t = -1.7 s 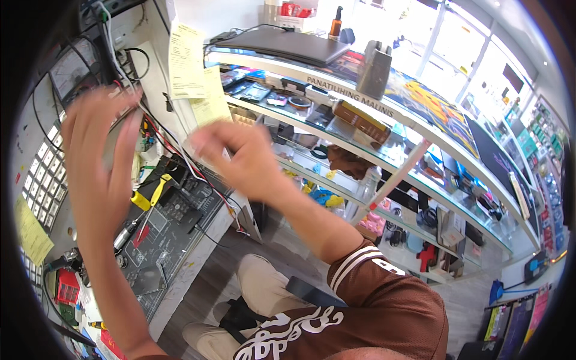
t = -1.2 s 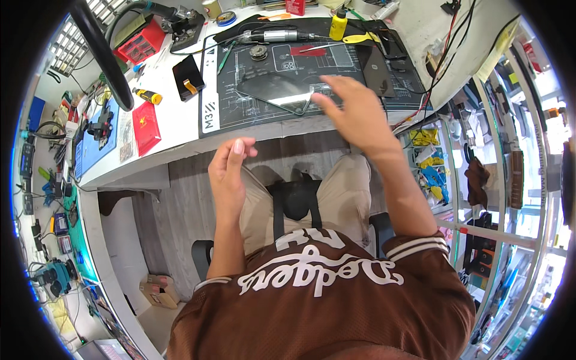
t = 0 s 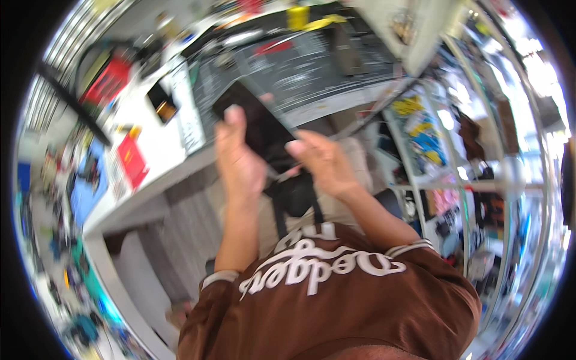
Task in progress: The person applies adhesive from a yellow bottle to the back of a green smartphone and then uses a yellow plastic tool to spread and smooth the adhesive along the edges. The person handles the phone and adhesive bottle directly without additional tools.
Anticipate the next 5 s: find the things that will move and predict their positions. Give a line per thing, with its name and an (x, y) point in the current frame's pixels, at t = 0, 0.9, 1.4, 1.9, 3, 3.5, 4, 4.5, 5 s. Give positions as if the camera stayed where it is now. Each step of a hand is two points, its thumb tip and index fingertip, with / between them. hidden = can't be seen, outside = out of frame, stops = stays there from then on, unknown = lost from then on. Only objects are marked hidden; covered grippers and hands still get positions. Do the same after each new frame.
green smartphone: (257, 128) (212, 150) (253, 138) (251, 177) (225, 170) (227, 176) (249, 179) (240, 177) (206, 183)
yellow bottle with black nozzle: (298, 16) (298, 16) (298, 16) (298, 16) (298, 18) (269, 106) (305, 112) (296, 85) (285, 9)
left hand: (227, 111)/(243, 97) (147, 137)/(191, 84) (189, 168)/(219, 124) (231, 166)/(270, 142) (200, 159)/(232, 128) (204, 166)/(228, 139) (229, 163)/(255, 132) (221, 165)/(240, 128) (198, 177)/(204, 144)
right hand: (287, 146)/(282, 146) (272, 172)/(262, 133) (296, 117)/(286, 120) (248, 125)/(246, 121) (288, 14)/(309, 6) (256, 101)/(258, 82) (306, 130)/(287, 99) (292, 94)/(289, 72) (275, 9)/outside

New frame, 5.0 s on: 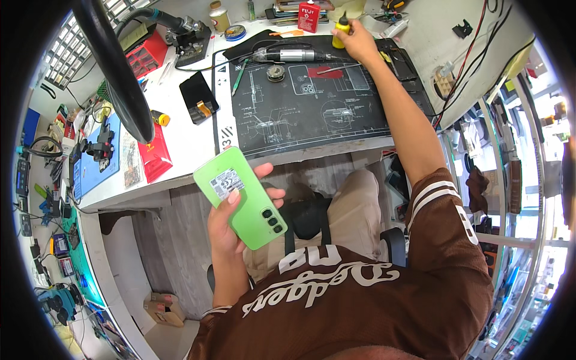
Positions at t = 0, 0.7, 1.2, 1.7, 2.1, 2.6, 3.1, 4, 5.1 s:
green smartphone: (239, 198) (241, 180) (247, 155) (257, 125) (261, 154) (270, 173) (259, 117) (273, 101) (276, 164)
thin metal blade tool: (333, 69) (329, 69) (326, 92) (321, 129) hidden hidden hidden hidden hidden
left hand: (233, 190)/(241, 155) (232, 171)/(246, 142) (237, 145)/(247, 118) (245, 110)/(263, 99) (249, 141)/(259, 117) (265, 151)/(274, 126) (273, 100)/(261, 90) (267, 82)/(266, 78) (254, 144)/(273, 134)
right hand: (331, 30)/(345, 21) (342, 71)/(341, 69) (436, 40)/(414, 25) (327, 121)/(311, 132) (365, 139)/(356, 166) (368, 157)/(349, 163) (351, 132)/(335, 129) (334, 114)/(320, 121) (340, 141)/(318, 155)

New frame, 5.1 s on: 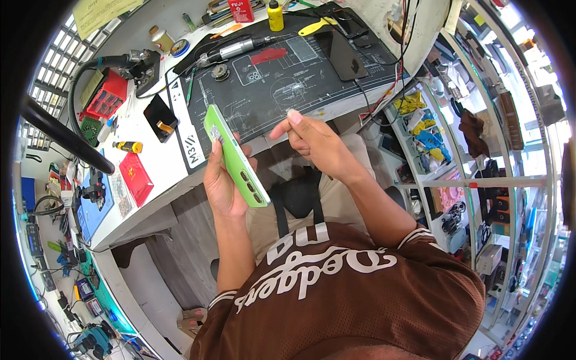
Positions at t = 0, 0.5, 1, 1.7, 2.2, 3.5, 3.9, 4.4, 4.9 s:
green smartphone: (236, 157) (229, 145) (221, 114) (217, 138) (222, 144) (214, 126) (205, 123) (195, 122) (197, 125)
thin metal blade tool: hidden (289, 117) (266, 66) (236, 81) (237, 81) (231, 57) (218, 53) (204, 53) (204, 55)
left hand: (210, 146)/(225, 131) (206, 134)/(220, 111) (224, 103)/(207, 68) (232, 141)/(208, 85) (241, 142)/(223, 88) (231, 123)/(211, 65) (223, 127)/(200, 60) (211, 127)/(196, 59) (208, 127)/(193, 59)
right hand: (288, 117)/(274, 138) (294, 118)/(285, 126) (258, 69)/(251, 61) (248, 87)/(227, 77) (253, 85)/(237, 77) (246, 63)/(232, 57) (235, 57)/(219, 54) (218, 52)/(202, 50) (215, 54)/(208, 54)

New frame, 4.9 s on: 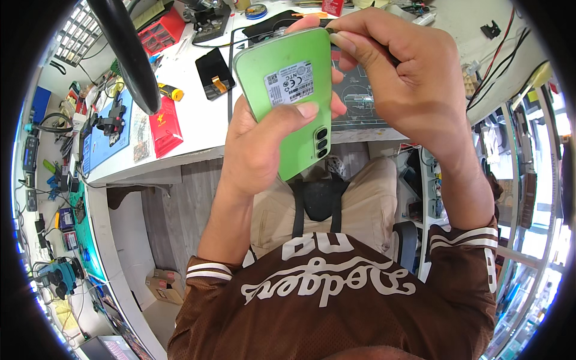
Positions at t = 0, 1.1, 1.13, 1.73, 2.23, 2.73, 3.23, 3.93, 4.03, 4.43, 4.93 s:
green smartphone: (290, 99) (307, 78) (308, 78) (310, 78) (311, 80) (311, 80) (311, 82) (312, 82) (312, 82) (326, 83) (324, 86)
thin metal blade tool: (332, 31) (338, 43) (338, 44) (335, 47) (336, 51) (340, 53) (343, 61) (340, 63) (340, 63) (341, 60) (348, 63)
left hand: (315, 110)/(304, 28) (322, 67)/(312, 46) (324, 67)/(311, 46) (327, 66)/(323, 51) (327, 69)/(325, 53) (329, 68)/(326, 53) (330, 69)/(327, 56) (330, 73)/(322, 59) (330, 73)/(320, 59) (327, 68)/(333, 49) (327, 65)/(335, 48)
right hand: (347, 38)/(335, 33) (347, 57)/(345, 55) (348, 57)/(346, 55) (352, 58)/(347, 53) (352, 56)/(360, 65) (362, 56)/(369, 61) (372, 63)/(372, 62) (371, 71)/(354, 59) (372, 74)/(355, 59) (365, 65)/(357, 57) (360, 64)/(355, 58)

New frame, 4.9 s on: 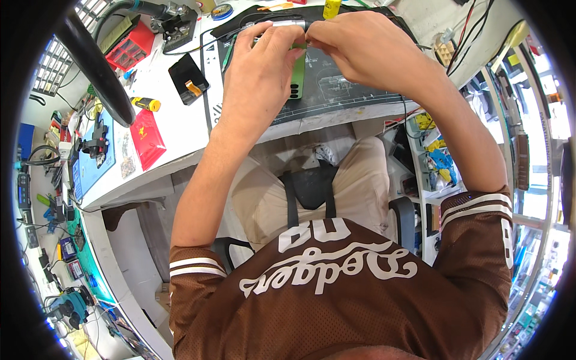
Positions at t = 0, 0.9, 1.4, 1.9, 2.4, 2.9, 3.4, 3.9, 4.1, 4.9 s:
yellow bottle with black nozzle: (331, 8) (331, 8) (331, 8) (331, 8) (331, 8) (331, 8) (331, 8) (325, 1) outside (298, 4)
thin metal blade tool: (308, 42) (315, 43) (314, 37) (319, 37) (309, 40) (330, 49) stops
yellow plastic spatula: (372, 25) (372, 25) (372, 25) (372, 25) (372, 25) (361, 29) (364, 29) (336, 12) (354, 8) (306, 1)
right hand: (328, 45)/(322, 40) (321, 41)/(328, 48) (317, 48)/(321, 47) (314, 53)/(311, 51) (304, 46)/(298, 41) (369, 29)/(366, 29) (372, 33)/(364, 25) (339, 25)/(335, 17) (346, 10)/(341, 6) (301, 15)/(307, 5)

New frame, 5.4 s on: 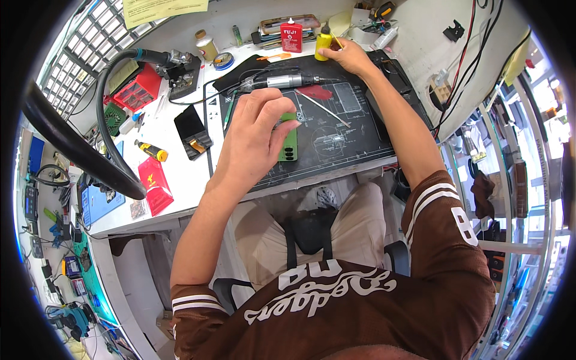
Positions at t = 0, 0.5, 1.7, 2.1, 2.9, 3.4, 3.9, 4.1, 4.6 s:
yellow plastic spatula: (338, 43) (341, 47) (372, 118) (357, 101) (331, 109) (335, 97) (322, 110) (317, 117) (329, 114)
right hand: (318, 52)/(325, 45) (326, 56)/(335, 47) (307, 121)/(308, 111) (300, 115)/(299, 112) (307, 123)/(299, 113) (308, 114)/(304, 105) (300, 123)/(301, 118) (301, 119)/(302, 119) (305, 118)/(304, 113)

